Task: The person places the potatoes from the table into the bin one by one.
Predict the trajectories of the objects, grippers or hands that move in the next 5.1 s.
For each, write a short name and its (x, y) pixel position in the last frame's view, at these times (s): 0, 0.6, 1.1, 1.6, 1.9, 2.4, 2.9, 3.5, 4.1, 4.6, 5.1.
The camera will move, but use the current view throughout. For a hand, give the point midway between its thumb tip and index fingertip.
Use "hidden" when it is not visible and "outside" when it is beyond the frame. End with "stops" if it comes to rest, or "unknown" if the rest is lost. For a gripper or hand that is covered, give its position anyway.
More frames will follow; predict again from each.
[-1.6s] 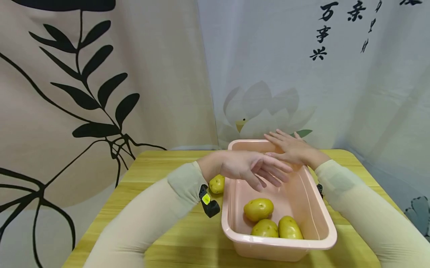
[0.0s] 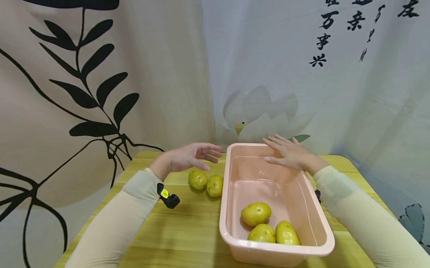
yellow potato: (215, 186) (215, 186) (215, 186) (216, 184) (215, 184) (216, 183) (217, 181) (217, 187) (208, 196) (208, 195) (207, 193)
left hand: (213, 160) (216, 173) (219, 182) (219, 183) (216, 183) (216, 183) (220, 181) (218, 186) (211, 196) (210, 196) (209, 192)

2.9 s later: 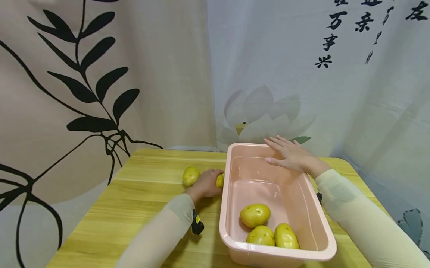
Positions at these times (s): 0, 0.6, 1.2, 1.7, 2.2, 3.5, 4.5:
yellow potato: (219, 182) (218, 187) (210, 197) (210, 196) (209, 193) (207, 192) (206, 185)
left hand: (220, 181) (218, 186) (211, 196) (210, 196) (209, 192) (208, 190) (211, 183)

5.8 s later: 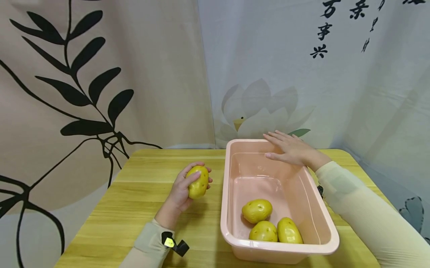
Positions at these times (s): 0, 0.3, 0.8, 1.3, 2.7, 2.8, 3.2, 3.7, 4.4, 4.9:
yellow potato: (198, 182) (198, 181) (200, 181) (204, 177) (258, 173) (261, 173) (272, 174) (278, 175) (278, 185) (274, 192)
left hand: (199, 167) (199, 167) (199, 168) (204, 163) (254, 163) (258, 164) (268, 168) (276, 171) (279, 187) (276, 195)

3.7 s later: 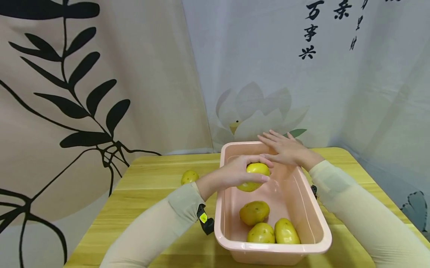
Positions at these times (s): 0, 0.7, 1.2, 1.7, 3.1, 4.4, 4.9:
yellow potato: (254, 176) (258, 186) (256, 193) (240, 219) stops
left hand: (267, 172) (272, 188) (269, 196) (268, 200) (270, 194) (239, 180) (216, 170)

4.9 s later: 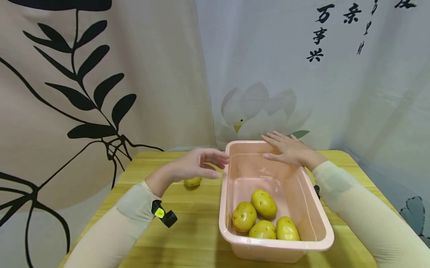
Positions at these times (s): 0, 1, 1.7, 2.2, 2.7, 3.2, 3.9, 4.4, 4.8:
yellow potato: (192, 181) (192, 181) (192, 181) (192, 181) (192, 181) (196, 174) stops
left hand: (220, 167) (199, 157) (194, 157) (194, 163) (197, 168) (197, 170) stops

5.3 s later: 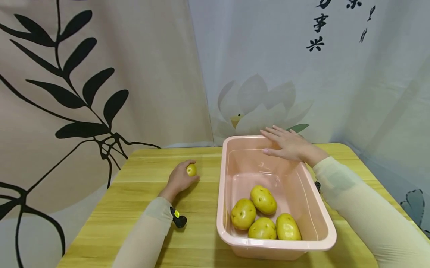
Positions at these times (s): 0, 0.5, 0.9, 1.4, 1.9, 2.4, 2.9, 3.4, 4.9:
yellow potato: (191, 170) (189, 171) (184, 173) (184, 174) (186, 173) (188, 170) (188, 168) (188, 168) (201, 169)
left hand: (194, 168) (191, 167) (188, 168) (186, 167) (190, 166) (192, 161) (190, 156) (188, 157) (204, 157)

